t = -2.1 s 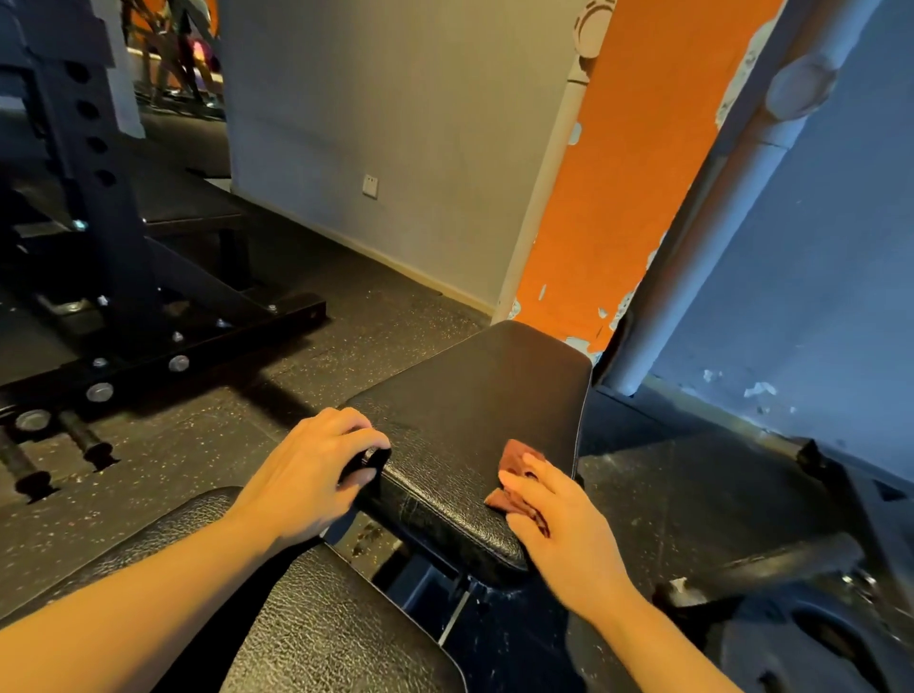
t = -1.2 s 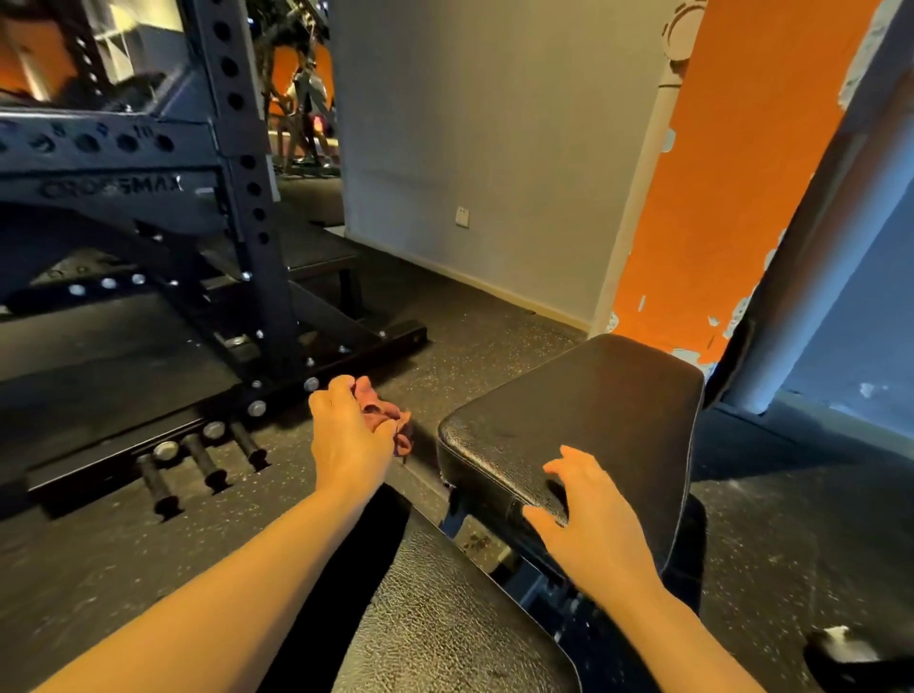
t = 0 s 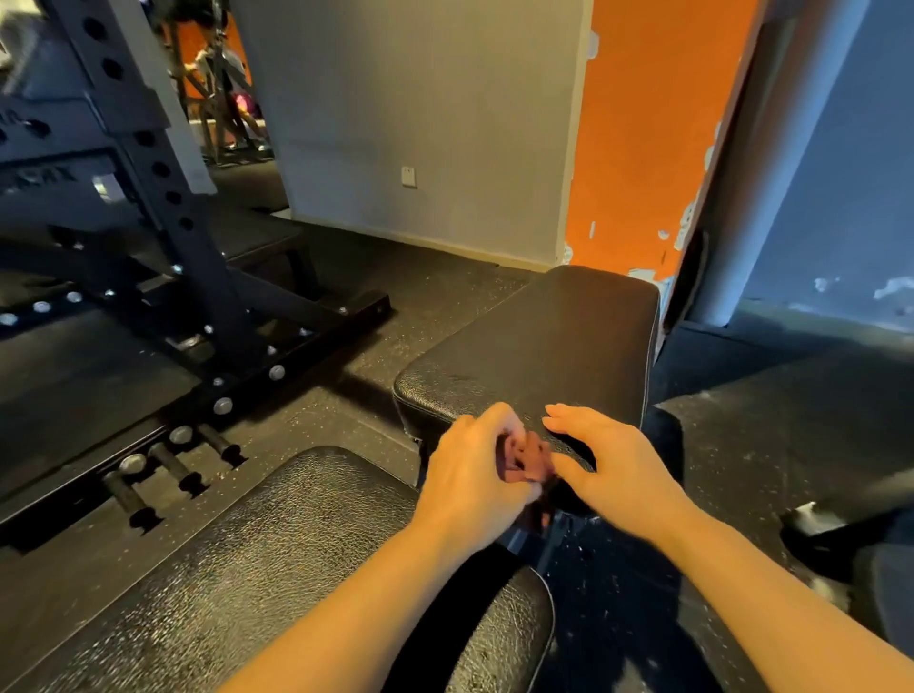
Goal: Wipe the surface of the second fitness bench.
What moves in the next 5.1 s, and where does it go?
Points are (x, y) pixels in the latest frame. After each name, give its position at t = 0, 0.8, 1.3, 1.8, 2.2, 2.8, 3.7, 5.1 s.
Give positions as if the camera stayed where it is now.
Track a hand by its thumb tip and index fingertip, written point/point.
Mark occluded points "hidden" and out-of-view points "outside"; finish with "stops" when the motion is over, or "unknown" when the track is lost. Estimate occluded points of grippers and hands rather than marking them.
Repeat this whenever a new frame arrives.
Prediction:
reddish-brown cleaning cloth: (526, 459) (550, 476) (553, 466) (444, 549) (365, 500) (316, 474) (439, 556) (346, 627)
left hand: (534, 479)/(524, 449) (541, 482)/(534, 460) (589, 519)/(569, 458) (357, 601)/(341, 528) (340, 601)/(333, 507) (290, 574)/(294, 533) outside (327, 688)/(354, 609)
right hand: (549, 453)/(536, 413) (640, 466)/(594, 429) (570, 430)/(548, 439) (453, 567)/(432, 504) (378, 512)/(367, 464) (318, 508)/(316, 466) (461, 583)/(432, 534) (423, 574)/(398, 548)

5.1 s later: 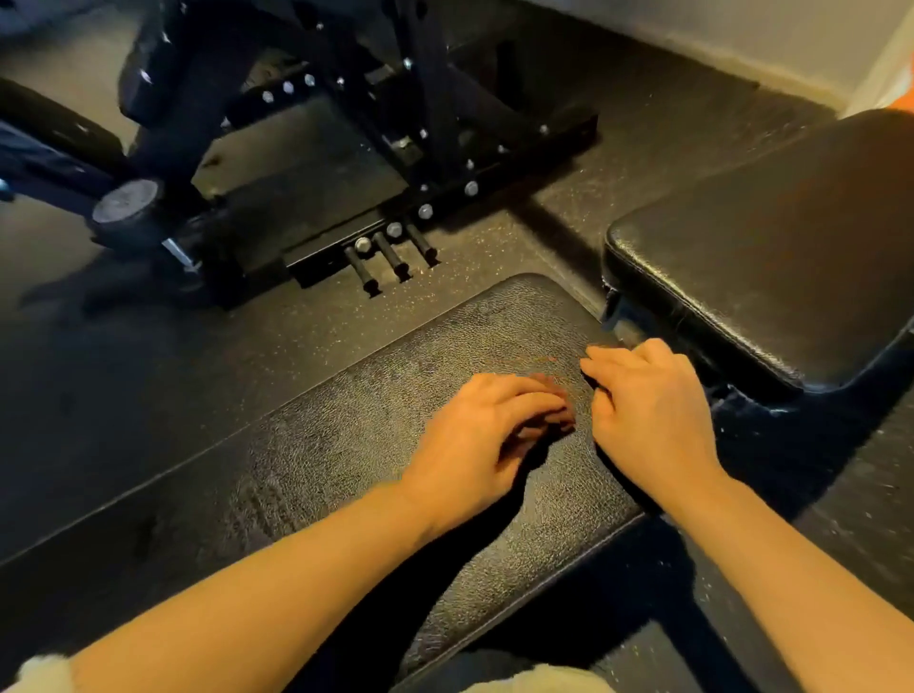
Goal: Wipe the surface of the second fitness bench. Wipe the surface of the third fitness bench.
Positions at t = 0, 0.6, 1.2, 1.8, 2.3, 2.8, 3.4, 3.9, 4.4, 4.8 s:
reddish-brown cleaning cloth: (550, 407) (572, 501) outside hidden hidden hidden hidden hidden hidden hidden
left hand: (533, 435)/(557, 399) (561, 541)/(584, 491) outside unknown
right hand: (606, 396)/(589, 371) (652, 584)/(617, 523) outside unknown

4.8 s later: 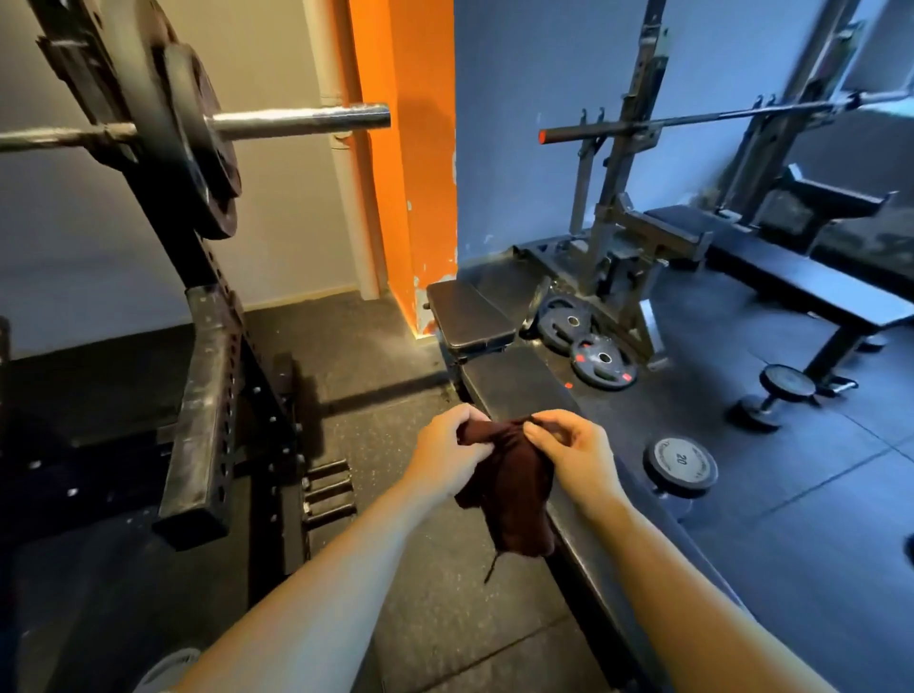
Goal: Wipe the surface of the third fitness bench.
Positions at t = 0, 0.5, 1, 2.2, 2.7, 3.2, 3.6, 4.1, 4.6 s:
reddish-brown cleaning cloth: (510, 477) (425, 345) (449, 363) (439, 349) (437, 341) stops
left hand: (489, 448)/(490, 440) (422, 317)/(420, 318) (445, 355)/(445, 351) (443, 350)/(441, 343) (441, 341)/(440, 337) (440, 343)/(439, 337) (436, 338)/(437, 334) (433, 328)/(432, 324) (436, 337)/(435, 331)
right hand: (525, 433)/(521, 425) (467, 342)/(464, 337) (459, 367)/(457, 360) (449, 344)/(449, 335) (449, 344)/(450, 334) (444, 327)/(442, 319) stops

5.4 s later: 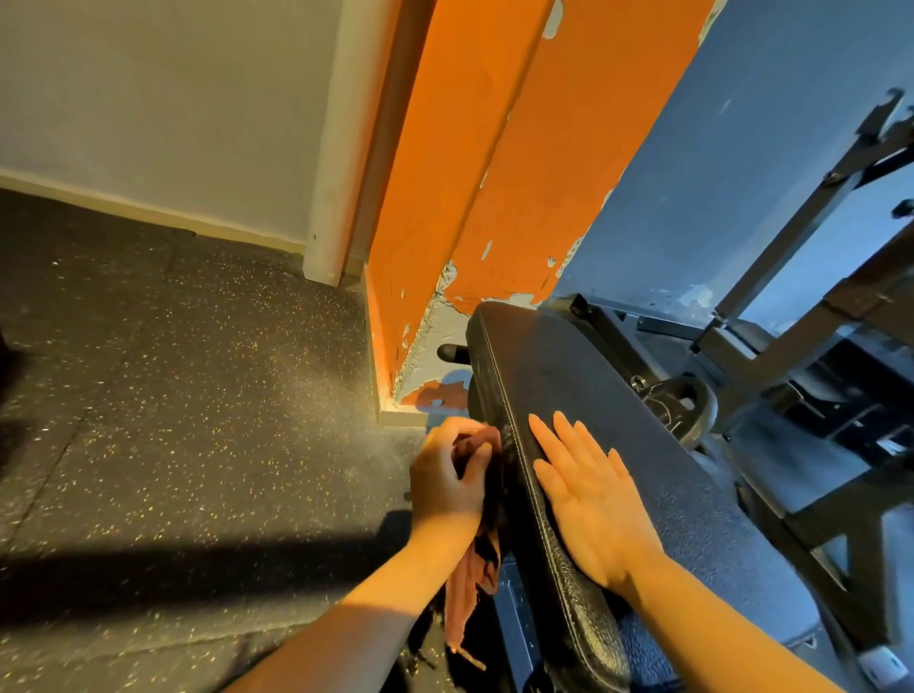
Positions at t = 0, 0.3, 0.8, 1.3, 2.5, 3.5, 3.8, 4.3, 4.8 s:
reddish-brown cleaning cloth: (478, 500) (487, 445) (485, 429) (478, 410) (474, 367) (465, 407) (478, 388) (490, 380) (484, 404)
left hand: (487, 443)/(497, 439) (495, 438)/(502, 439) (492, 429)/(501, 416) (480, 404)/(483, 393) (483, 371)/(485, 348) (487, 367)/(495, 351) (486, 380)/(495, 366) (500, 377)/(515, 366) (481, 413)/(488, 389)
right hand: (541, 457)/(532, 408) (533, 438)/(535, 396) (523, 416)/(532, 379) (527, 404)/(530, 369) (525, 395)/(529, 359) stops

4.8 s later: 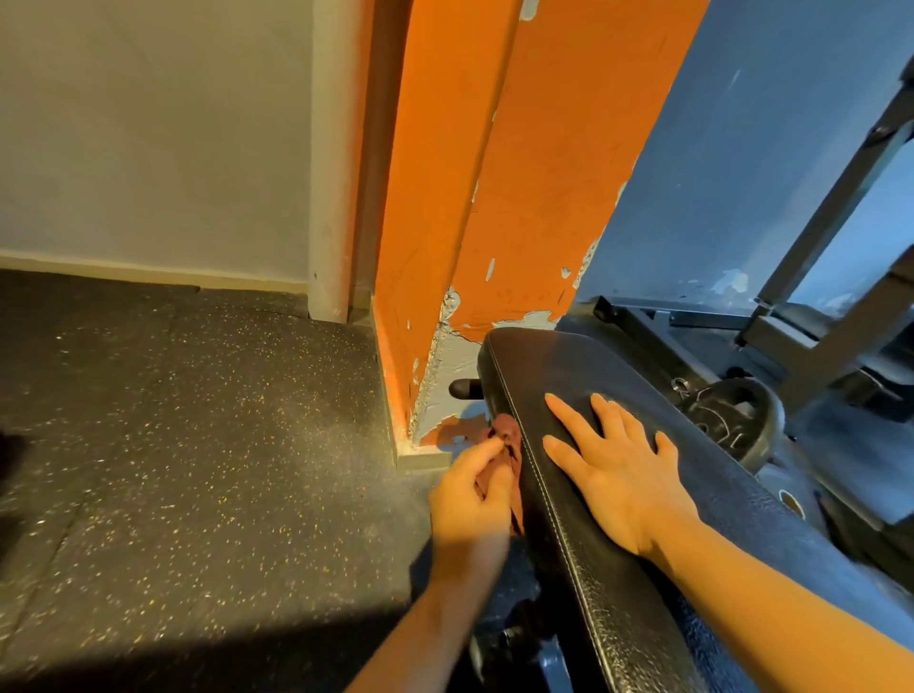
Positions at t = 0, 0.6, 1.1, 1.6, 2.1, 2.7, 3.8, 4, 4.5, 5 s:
reddish-brown cleaning cloth: (504, 457) (514, 515) (535, 676) (517, 674) outside outside (711, 494) (693, 436) (692, 434) (577, 460)
left hand: (502, 469)/(507, 437) (513, 549)/(531, 522) (530, 576)/(552, 571) (538, 545)/(534, 520) outside outside (593, 575)/(565, 463) (594, 576)/(570, 462) (591, 579)/(562, 464) (583, 577)/(570, 489)
right hand: (554, 437)/(552, 389) (550, 434)/(554, 392) (633, 644)/(588, 500) (611, 581)/(605, 500) (661, 657)/(659, 557) outside/(699, 645) (725, 533)/(708, 478) (682, 461)/(680, 433) (689, 467)/(663, 446) (574, 514)/(553, 463)

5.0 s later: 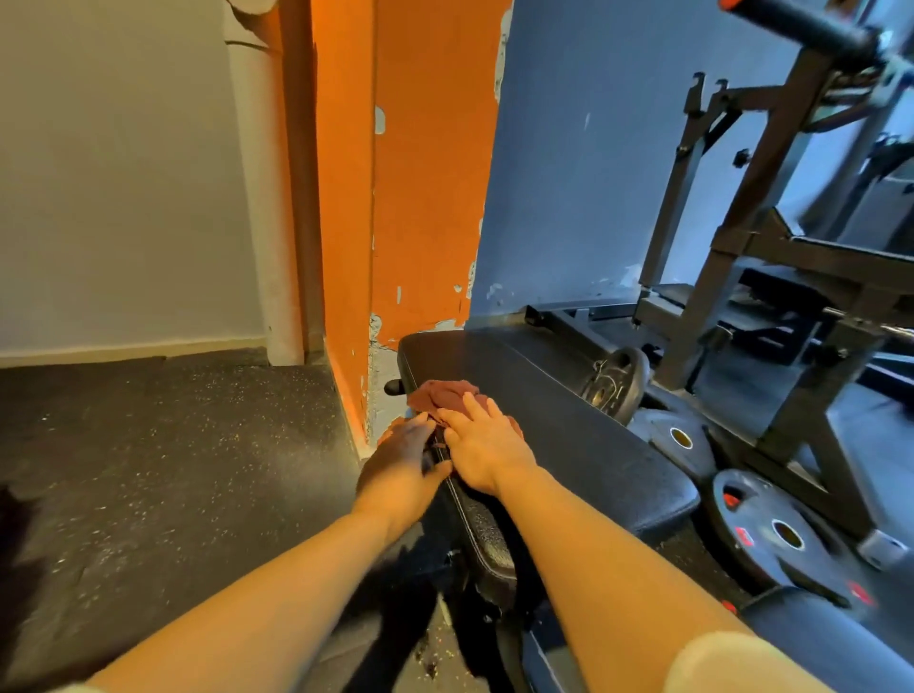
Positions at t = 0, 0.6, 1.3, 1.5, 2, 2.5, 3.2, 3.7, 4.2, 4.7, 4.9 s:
reddish-brown cleaning cloth: (450, 402) (519, 502) outside outside outside outside outside outside outside outside outside
left hand: (451, 462)/(441, 416) (499, 561)/(483, 488) (591, 669)/(571, 560) outside/(548, 605) outside outside outside outside outside outside outside
right hand: (448, 432)/(440, 409) (560, 556)/(525, 504) outside/(559, 625) outside/(694, 685) outside outside outside outside outside outside outside

